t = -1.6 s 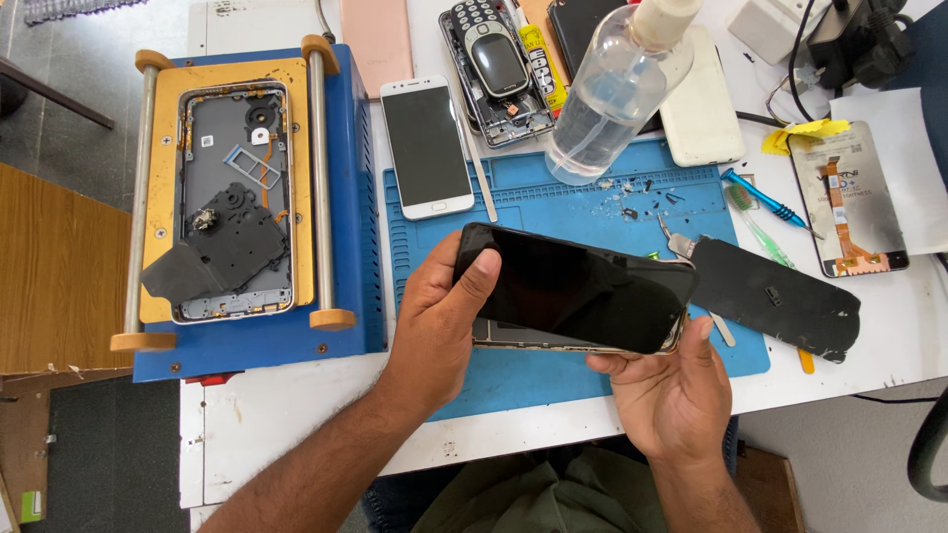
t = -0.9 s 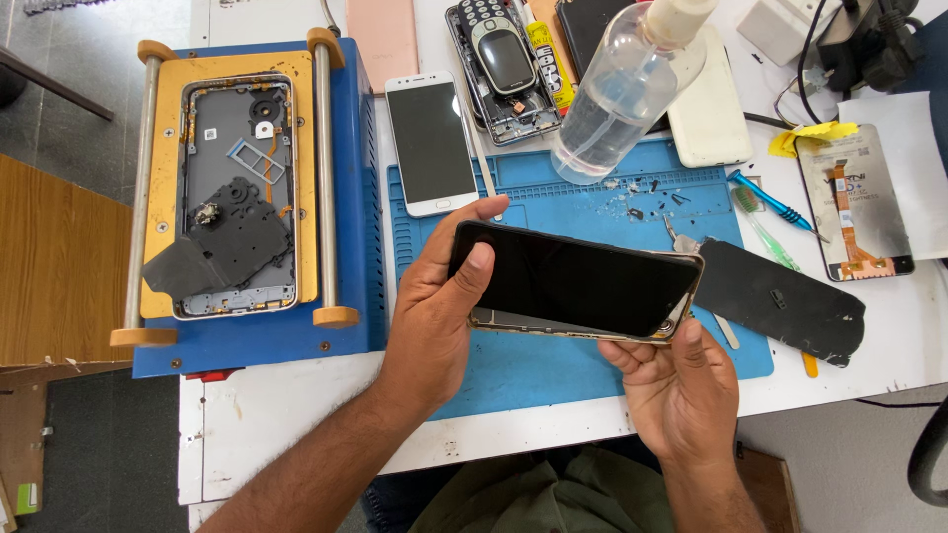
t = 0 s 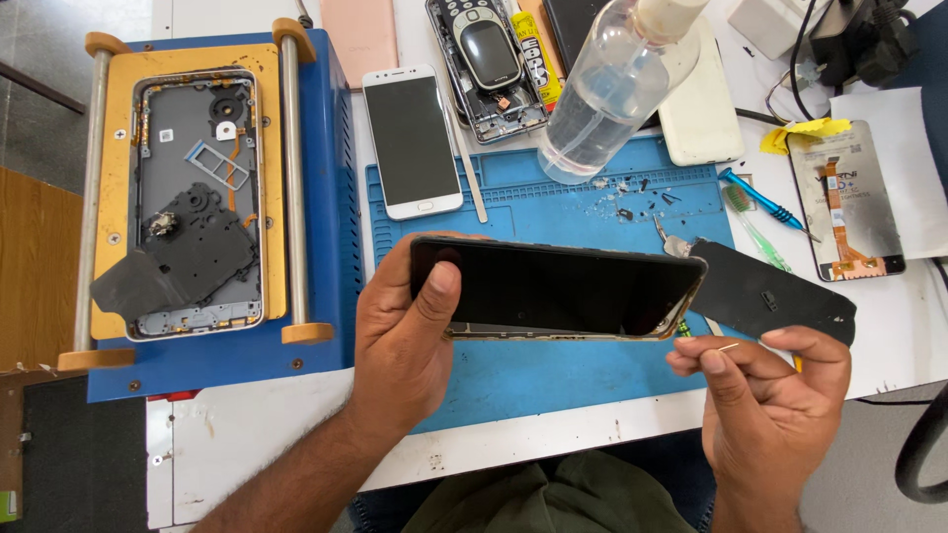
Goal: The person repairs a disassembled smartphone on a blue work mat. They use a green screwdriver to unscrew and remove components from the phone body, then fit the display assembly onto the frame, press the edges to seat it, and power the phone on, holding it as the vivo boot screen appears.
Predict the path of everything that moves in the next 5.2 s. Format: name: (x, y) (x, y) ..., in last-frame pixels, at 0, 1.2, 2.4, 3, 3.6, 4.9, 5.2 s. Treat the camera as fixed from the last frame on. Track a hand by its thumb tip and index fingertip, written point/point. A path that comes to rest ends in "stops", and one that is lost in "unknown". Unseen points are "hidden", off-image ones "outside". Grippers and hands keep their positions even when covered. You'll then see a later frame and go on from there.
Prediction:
black-screen vivo smartphone: (557, 289) (532, 270) (525, 250) (521, 246) (521, 246) (505, 256) (512, 248)
left hand: (440, 277)/(477, 264) (423, 259)/(460, 254) (404, 233)/(443, 212) (394, 231)/(429, 214) (396, 233)/(432, 214) (428, 241)/(431, 226) (440, 253)/(426, 231)
right hand: (721, 358)/(752, 342) (611, 342)/(617, 333) (601, 321)/(587, 307) (602, 310)/(594, 298) (596, 316)/(588, 306) (591, 293)/(628, 204) (590, 293)/(640, 203)

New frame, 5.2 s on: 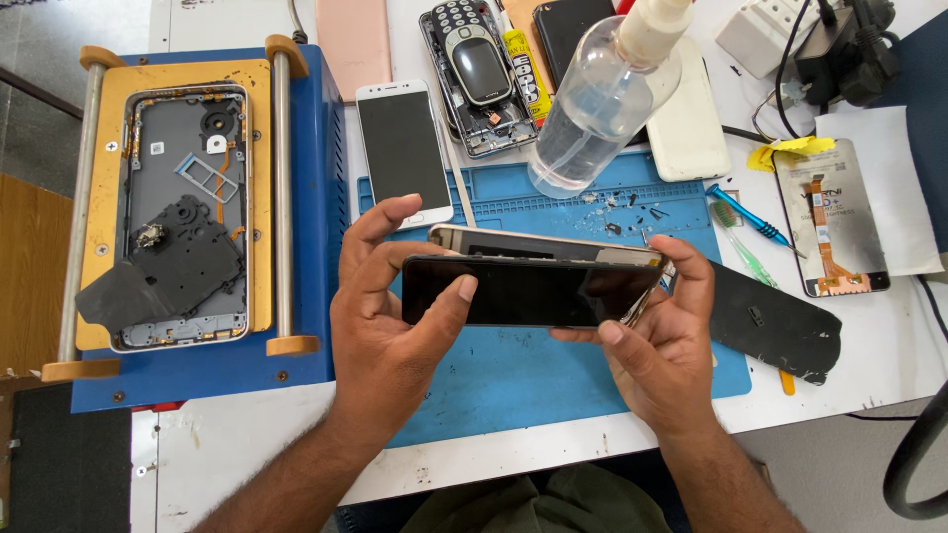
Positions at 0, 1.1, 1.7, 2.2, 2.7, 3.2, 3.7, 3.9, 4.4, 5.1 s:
black-screen vivo smartphone: (533, 281) (536, 290) (539, 291) (538, 293) (540, 295) (542, 295) (548, 296) (560, 293) (559, 286) (577, 260)
left hand: (465, 287)/(451, 265) (481, 296)/(470, 264) (476, 305)/(453, 260) (471, 307)/(449, 258) (474, 308)/(445, 257) (445, 281)/(465, 247) (452, 290)/(471, 262) (467, 307)/(487, 246) (494, 309)/(510, 259) (499, 303)/(507, 232)
right hand: (608, 325)/(655, 238) (638, 313)/(618, 278) (682, 305)/(611, 280) (662, 309)/(610, 287) (604, 326)/(610, 291) (617, 318)/(615, 284) (622, 310)/(621, 284) (635, 301)/(633, 275) (628, 281)/(626, 258) (654, 266)/(643, 247)

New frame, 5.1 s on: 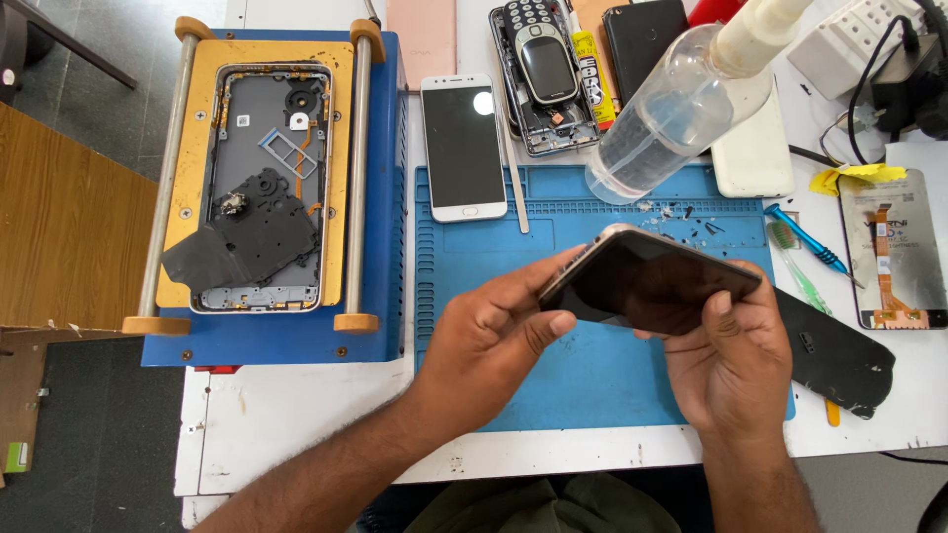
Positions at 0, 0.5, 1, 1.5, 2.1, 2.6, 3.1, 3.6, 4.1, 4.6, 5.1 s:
black-screen vivo smartphone: (646, 281) (641, 282) (637, 276) (633, 303) (604, 284) (601, 290) (621, 337) (587, 343) (579, 348) (618, 366) (631, 377)
left hand: (571, 318)/(581, 248) (565, 312)/(577, 267) (556, 302)/(572, 258) (606, 397)/(600, 288) (554, 298)/(551, 260) (550, 304)/(549, 267) (556, 347)/(559, 302) (558, 353)/(561, 337) (559, 350)/(572, 351) (564, 370)/(557, 349) (555, 377)/(548, 359)
right hand: (721, 294)/(709, 273) (720, 293)/(707, 269) (720, 291)/(709, 276) (691, 281)/(659, 250) (671, 292)/(672, 268) (667, 301)/(669, 284) (685, 351)/(709, 325) (609, 357)/(611, 345) (586, 367)/(590, 342) (649, 391)/(679, 352) (698, 407)/(715, 375)

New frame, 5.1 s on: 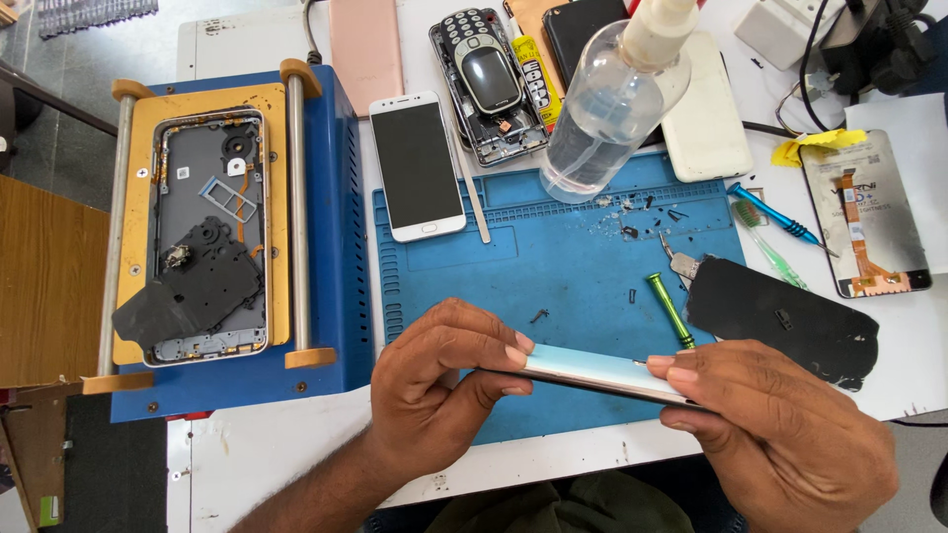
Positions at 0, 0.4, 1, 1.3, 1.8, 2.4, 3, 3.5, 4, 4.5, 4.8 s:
black-screen vivo smartphone: (600, 373) (587, 355) (547, 387) (534, 376) (554, 336) (532, 345) (516, 350) (554, 367) (572, 368) (565, 356) (569, 358)
left hand: (525, 381)/(513, 365) (506, 354)/(495, 328) (533, 389)/(531, 365) (521, 380)/(515, 353) (532, 368)/(533, 316) (529, 360)/(526, 326) (531, 367)/(529, 345) (508, 373)/(509, 346) (473, 357)/(477, 334) (442, 334)/(450, 313) (458, 291)/(480, 290)
right hand: (672, 396)/(684, 362) (673, 383)/(675, 344) (582, 410)/(598, 361) (564, 414)/(589, 344) (596, 359)/(577, 314) (585, 367)/(574, 320) (549, 376)/(547, 357) (598, 399)/(607, 357) (642, 394)/(662, 351) (656, 390)/(681, 335) (654, 383)/(694, 340)

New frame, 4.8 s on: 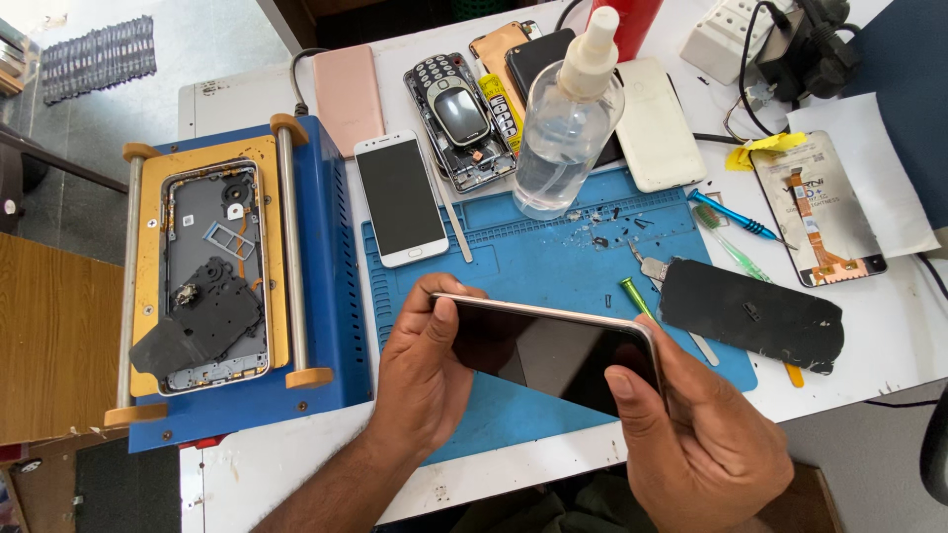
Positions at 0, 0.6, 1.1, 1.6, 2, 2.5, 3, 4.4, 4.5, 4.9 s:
black-screen vivo smartphone: (545, 352) (566, 370) (566, 347) (555, 370) (537, 358) (544, 346) (542, 371) (539, 385) (544, 382) (560, 346)
left hand: (440, 300)/(462, 298) (479, 302)/(505, 307) (494, 351)/(477, 318) (520, 377)/(514, 354) (525, 368)/(518, 337) (508, 375)/(504, 276) (509, 409)/(505, 283) (511, 413)/(513, 296) (507, 401)/(512, 292) (500, 343)/(520, 285)
right hand: (623, 368)/(655, 325) (607, 399)/(630, 344) (664, 367)/(673, 324) (604, 394)/(585, 370) (595, 372)/(577, 352) (606, 334)/(599, 306) (582, 349)/(561, 329) (577, 361)/(556, 346) (586, 357)/(568, 337) (623, 354)/(621, 323)

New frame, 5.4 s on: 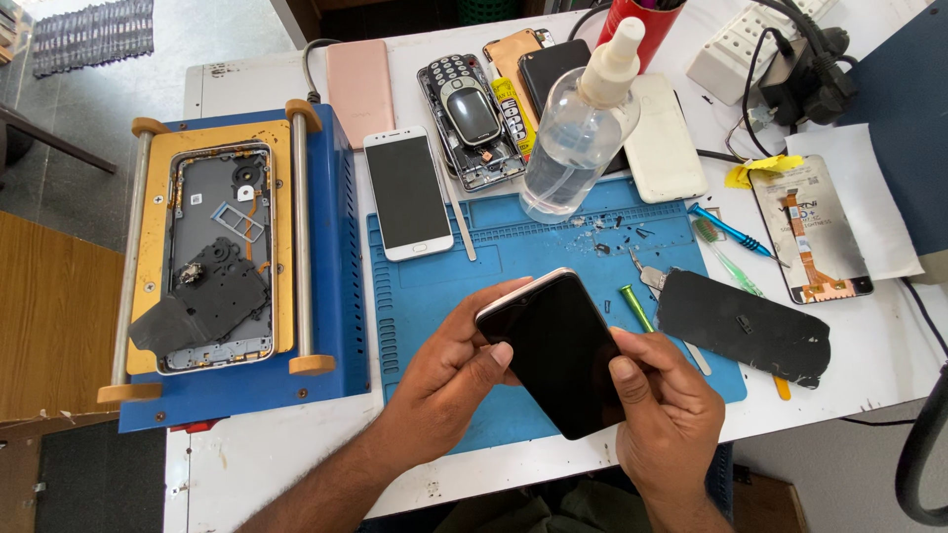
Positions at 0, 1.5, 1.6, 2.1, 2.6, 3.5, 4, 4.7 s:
black-screen vivo smartphone: (557, 352) (606, 360) (599, 375) (550, 315) (513, 296) (498, 294) (493, 290) (565, 347)
small gold SIM tray: (713, 212) (713, 212) (713, 212) (716, 209) (732, 205) (611, 366) (584, 364) hidden
left hand: (502, 345)/(523, 291) (536, 387)/(539, 337) (551, 413)/(561, 364) (529, 361)/(523, 321) (518, 352)/(512, 291) (516, 349)/(508, 292) (511, 344)/(508, 295) (543, 403)/(551, 339)
right hand: (618, 364)/(617, 336) (665, 340)/(719, 281) (666, 324)/(692, 265) (728, 216)/(724, 208) (731, 224)/(742, 195) (617, 373)/(642, 353) (565, 390)/(594, 348) (584, 386)/(649, 321)

